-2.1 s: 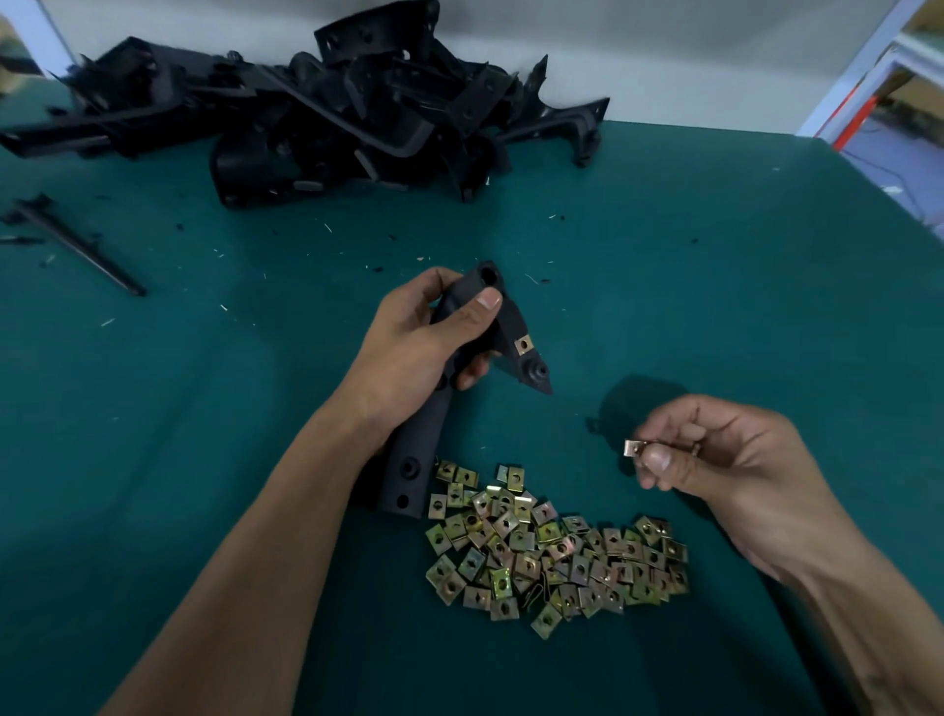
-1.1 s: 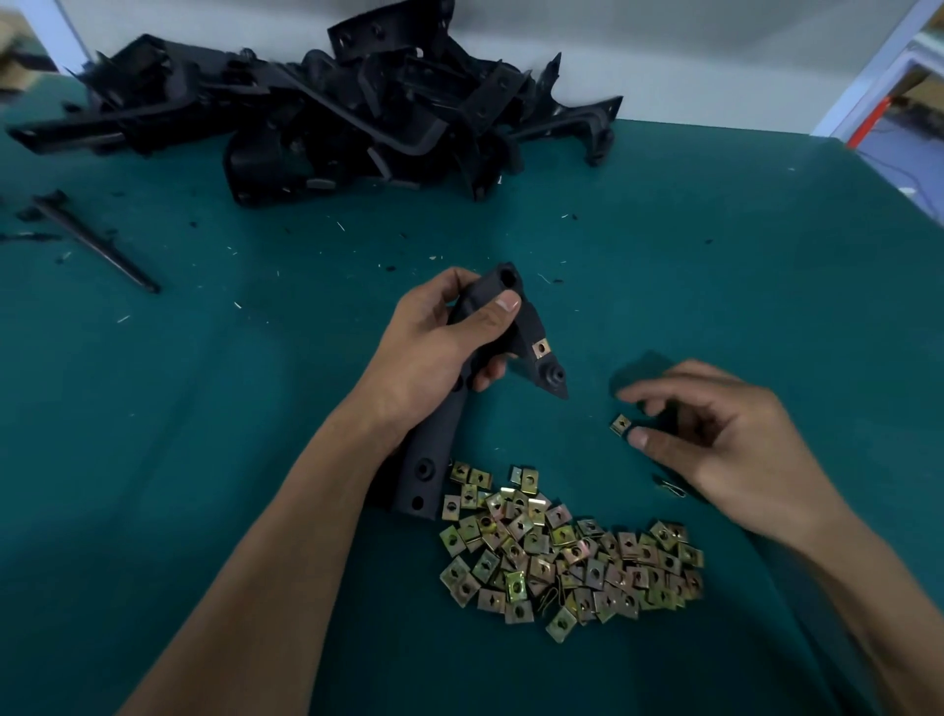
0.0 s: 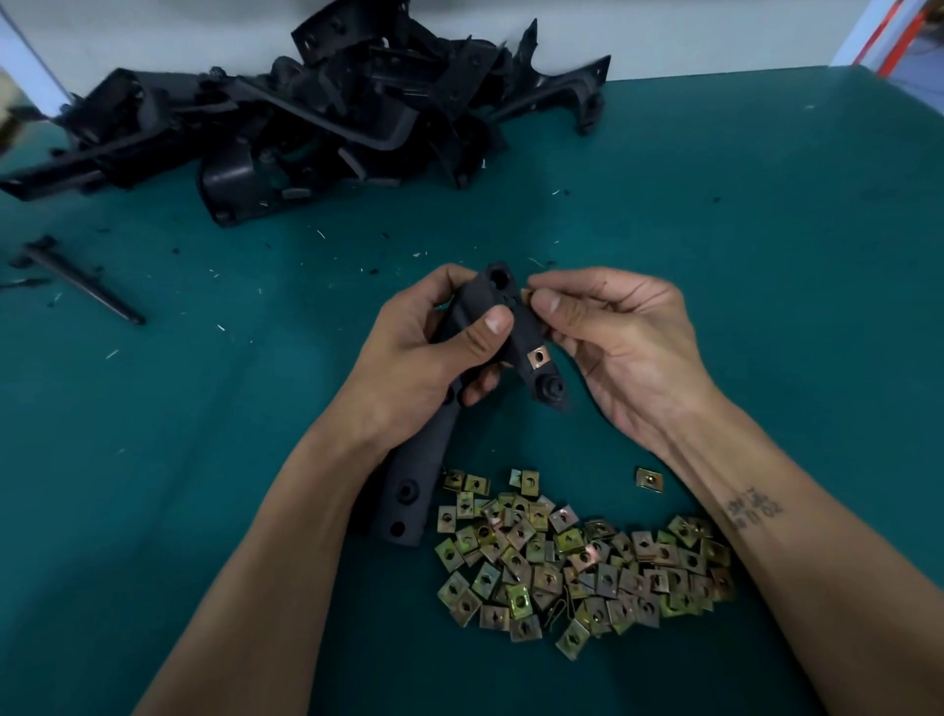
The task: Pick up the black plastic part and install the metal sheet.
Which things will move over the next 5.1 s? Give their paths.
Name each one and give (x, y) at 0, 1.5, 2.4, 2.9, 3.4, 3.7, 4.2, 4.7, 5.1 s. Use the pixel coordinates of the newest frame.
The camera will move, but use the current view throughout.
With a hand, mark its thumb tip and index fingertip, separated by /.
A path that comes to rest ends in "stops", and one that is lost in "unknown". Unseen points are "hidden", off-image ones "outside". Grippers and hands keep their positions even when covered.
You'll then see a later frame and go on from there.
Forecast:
black plastic bracket: (460, 372) (445, 364) outside outside hidden hidden hidden hidden hidden
black plastic bracket: (561, 89) (561, 89) (561, 89) (561, 89) (561, 89) (561, 89) (557, 97) (545, 199) (480, 282)
brass-colored metal clip: (527, 295) (487, 290) hidden hidden hidden hidden hidden hidden hidden
left hand: (507, 313)/(491, 314) (491, 307)/(481, 311) outside outside (393, 274)/(429, 277) (424, 278)/(450, 281) (425, 288)/(448, 289) (420, 249)/(425, 243) (518, 273)/(506, 282)
right hand: (539, 309)/(535, 287) (558, 313)/(498, 296) outside unknown

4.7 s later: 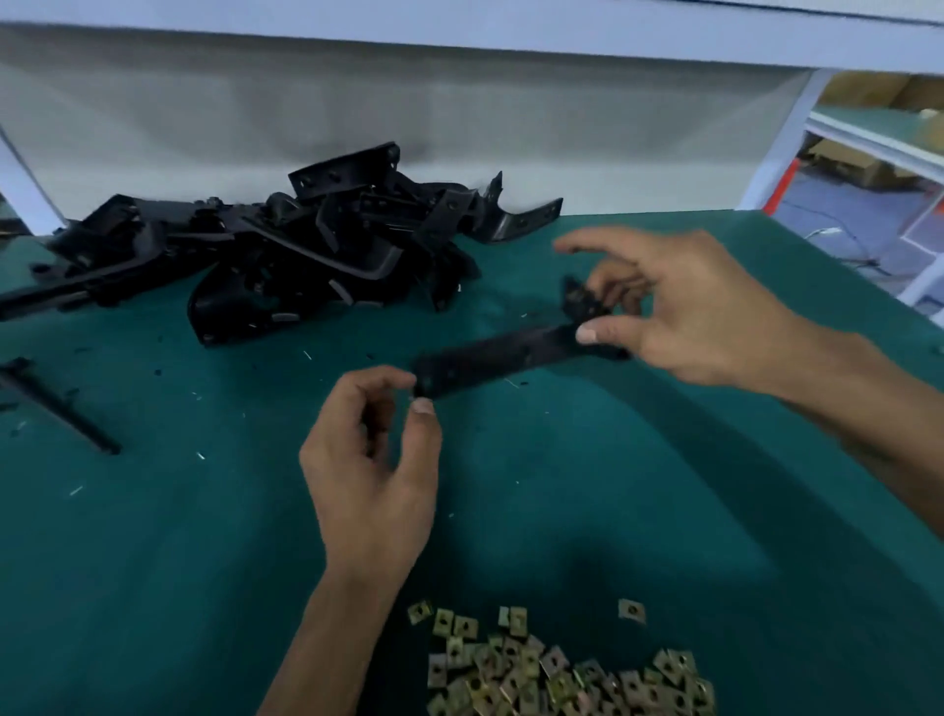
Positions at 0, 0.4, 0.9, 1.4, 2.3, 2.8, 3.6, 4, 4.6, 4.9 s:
black plastic bracket: (524, 348) (474, 433) (463, 477) (490, 493) (501, 466) (486, 448) (479, 439) stops
brass-colored metal clip: (631, 610) (631, 610) (631, 610) (631, 610) (535, 432) (536, 432) (524, 432) stops
left hand: (414, 394)/(419, 388) (507, 425)/(494, 425) (430, 411)/(446, 470) (482, 429)/(446, 497) (489, 431)/(467, 480) (495, 436)/(477, 447) (488, 432)/(464, 440) (490, 430)/(469, 433) stops
right hand: (576, 337)/(555, 254) (469, 412)/(469, 382) (650, 648)/(644, 627) (623, 636)/(616, 602) (538, 442)/(549, 431) (538, 434)/(538, 428) (532, 439)/(541, 439) (532, 434)/(542, 433) (533, 433)/(547, 437) (531, 435)/(542, 429)

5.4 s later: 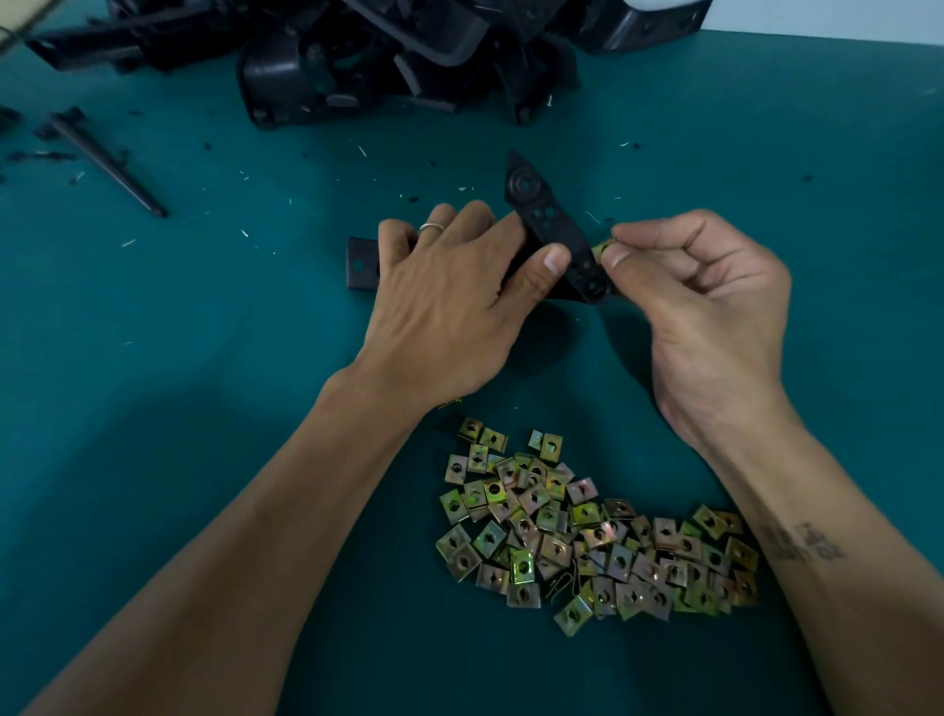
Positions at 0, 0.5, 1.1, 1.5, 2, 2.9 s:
black plastic bracket: (546, 248) (536, 245) (404, 183) (410, 198) (547, 255) (573, 279)
brass-colored metal clip: (603, 251) (580, 261) (463, 162) (469, 190) (587, 294) (602, 321)
brass-colored metal clip: (449, 408) (449, 408) (449, 408) (445, 395) (644, 248) (613, 256)
left hand: (559, 236)/(528, 260) (551, 230)/(529, 256) (419, 144)/(413, 215) (414, 157)/(417, 235) (559, 240)/(525, 292) (584, 262)/(557, 289)
right hand: (603, 252)/(616, 239) (601, 264)/(598, 267) (547, 293)/(531, 244) (452, 392)/(450, 393) (633, 254)/(618, 223) (608, 292)/(593, 261)

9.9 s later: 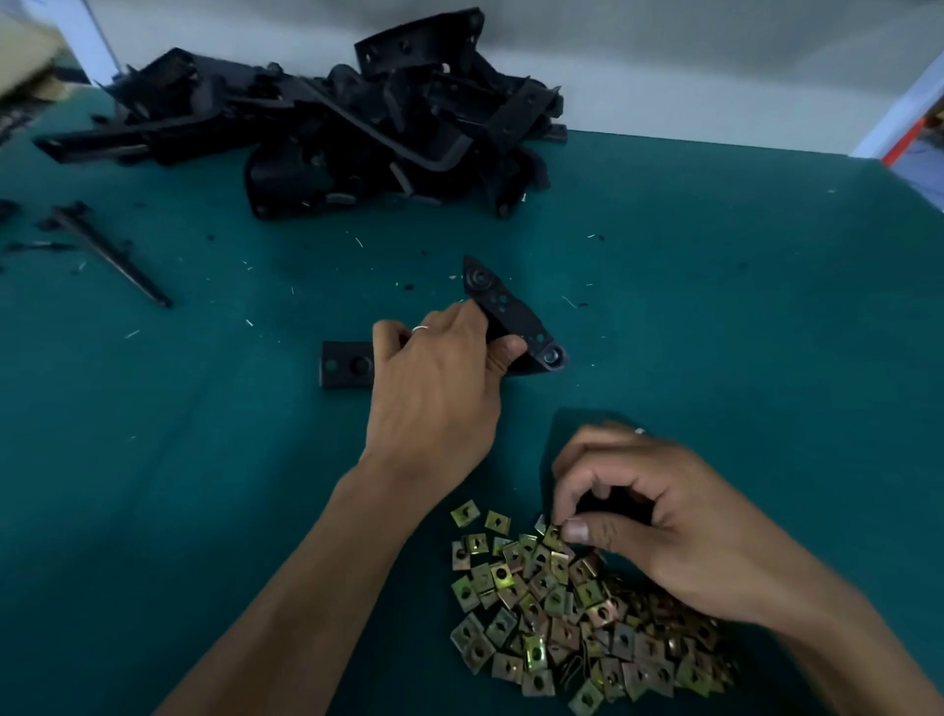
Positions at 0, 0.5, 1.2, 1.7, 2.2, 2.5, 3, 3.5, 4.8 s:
black plastic bracket: (494, 337) (482, 319) (506, 333) (513, 353) (508, 355) (506, 351) (509, 333) (532, 348) (536, 355)
brass-colored metal clip: (556, 537) (546, 470) (580, 345) (558, 348) (549, 363) (588, 332) (615, 326) (600, 330) (591, 333)
brass-colored metal clip: (541, 526) hidden hidden hidden (537, 370) hidden hidden hidden hidden
left hand: (509, 326)/(494, 342) (489, 298)/(469, 332) (531, 370)/(516, 337) (531, 364)/(524, 361) (520, 363)/(511, 363) (511, 364)/(504, 362) (570, 348)/(514, 341) (579, 365)/(501, 381) (582, 371)/(508, 384)
right hand: (557, 530)/(564, 531) (554, 462)/(546, 469) (576, 351)/(569, 323) (564, 353)/(555, 333) (547, 380)/(552, 359) (589, 342)/(591, 327) (611, 344)/(613, 318) (605, 349)/(606, 323) (596, 343)/(596, 323)

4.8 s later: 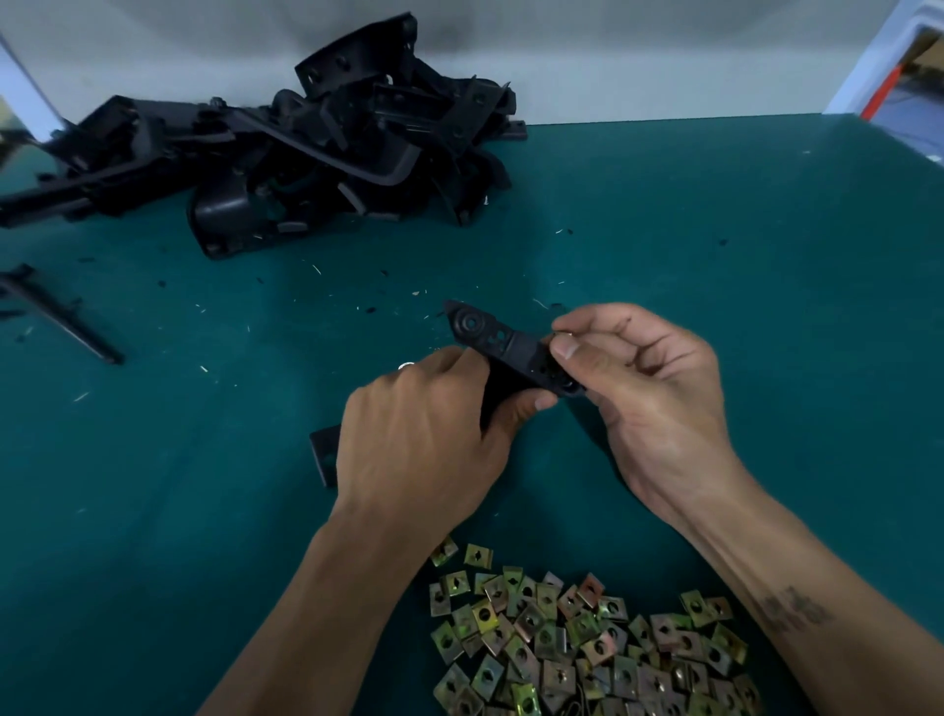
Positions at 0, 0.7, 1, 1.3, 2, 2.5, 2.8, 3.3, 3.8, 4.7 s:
black plastic bracket: (501, 369) (496, 368) (434, 317) (441, 322) (521, 377) (517, 368) (513, 366) (513, 369) (513, 366) (528, 370)
brass-colored metal clip: (555, 340) (549, 368) (463, 292) (462, 292) (573, 391) (570, 394) hidden hidden hidden (574, 394)
brass-colored metal clip: hidden (591, 375) (478, 377) (484, 385) (558, 320) (536, 336) (536, 328) (533, 340) (531, 332) (537, 329)
left hand: (551, 381)/(478, 403) (539, 370)/(473, 394) (404, 298)/(405, 390) (408, 301)/(407, 393) (534, 376)/(484, 412) (533, 375)/(485, 413) (527, 372)/(484, 407) (512, 376)/(484, 408) (527, 368)/(485, 406) (537, 372)/(482, 408)
right hand: (561, 350)/(559, 328) (583, 321)/(556, 354) (527, 368)/(502, 327) (488, 388)/(484, 380) (564, 322)/(559, 312) (550, 335)/(543, 324) (532, 339)/(541, 337) (534, 354)/(539, 357) (533, 340)/(543, 336) (544, 337)/(557, 330)

